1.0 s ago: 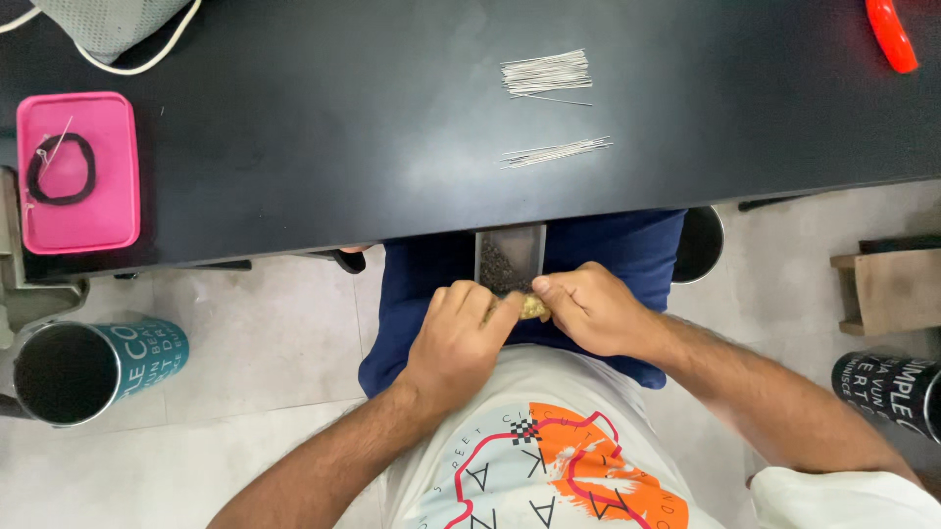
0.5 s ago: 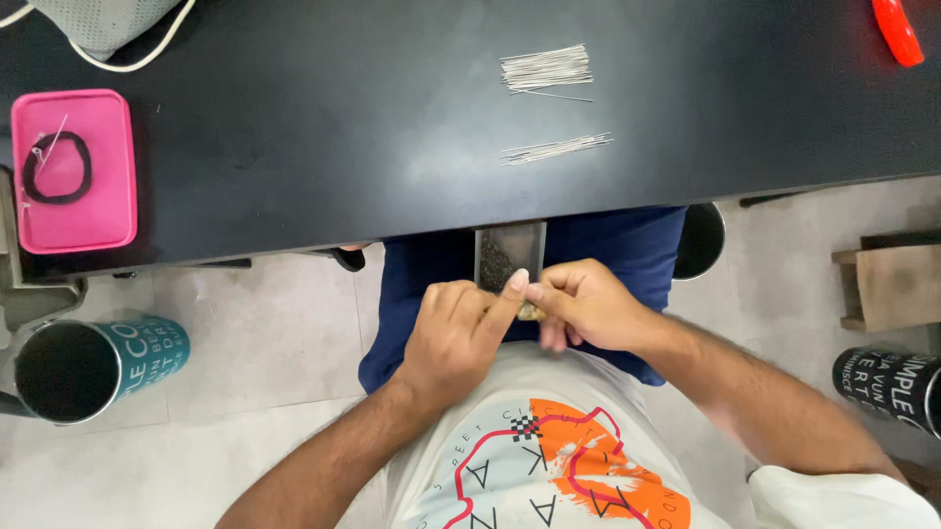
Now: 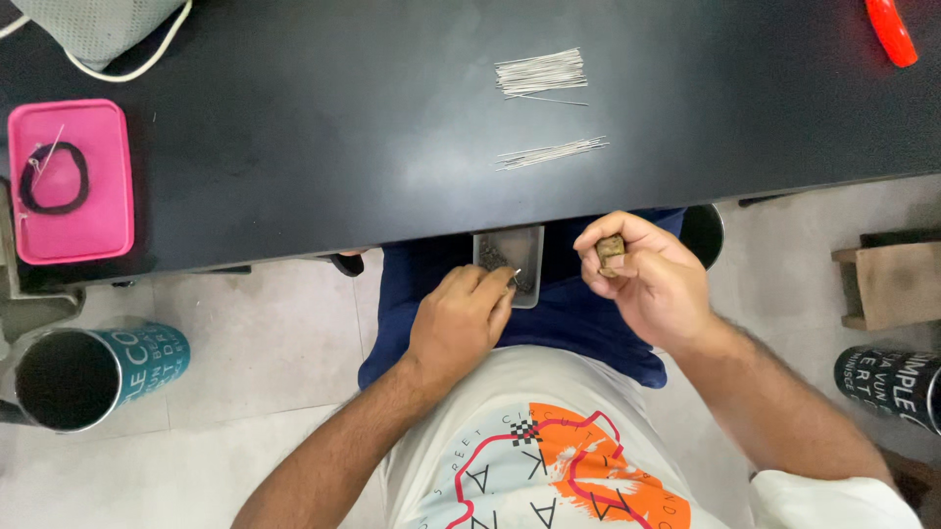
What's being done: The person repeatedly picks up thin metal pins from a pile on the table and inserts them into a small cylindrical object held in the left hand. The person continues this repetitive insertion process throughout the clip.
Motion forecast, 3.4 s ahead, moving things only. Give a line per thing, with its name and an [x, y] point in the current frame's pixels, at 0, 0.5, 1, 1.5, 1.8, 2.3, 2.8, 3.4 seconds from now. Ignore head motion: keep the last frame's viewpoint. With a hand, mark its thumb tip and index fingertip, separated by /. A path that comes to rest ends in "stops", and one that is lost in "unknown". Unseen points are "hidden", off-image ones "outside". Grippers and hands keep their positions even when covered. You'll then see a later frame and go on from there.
yellow-handled tool with metal tip: [497, 289] [487, 298] [484, 349] [485, 349] [472, 327] [484, 322] [498, 331] hidden
short yellowish cylindrical piece: [610, 254] [593, 150] [587, 199] [581, 250] [577, 281] [556, 313] [546, 338] [534, 310]
thin metal pin: hidden [530, 160] [533, 328] [528, 336] [512, 293] [518, 311] hidden hidden
left hand: [509, 290]/[510, 277] [499, 296]/[498, 269] [492, 352]/[505, 319] [505, 369]/[514, 337] [500, 342]/[498, 311] [509, 330]/[508, 307] [525, 346]/[524, 312] [498, 313]/[520, 282]
right hand: [610, 256]/[582, 228] [566, 153]/[567, 150] [550, 292]/[548, 298] [544, 324]/[541, 325] [576, 295]/[549, 264] [559, 329]/[570, 303] [535, 360]/[562, 331] [542, 313]/[545, 291]

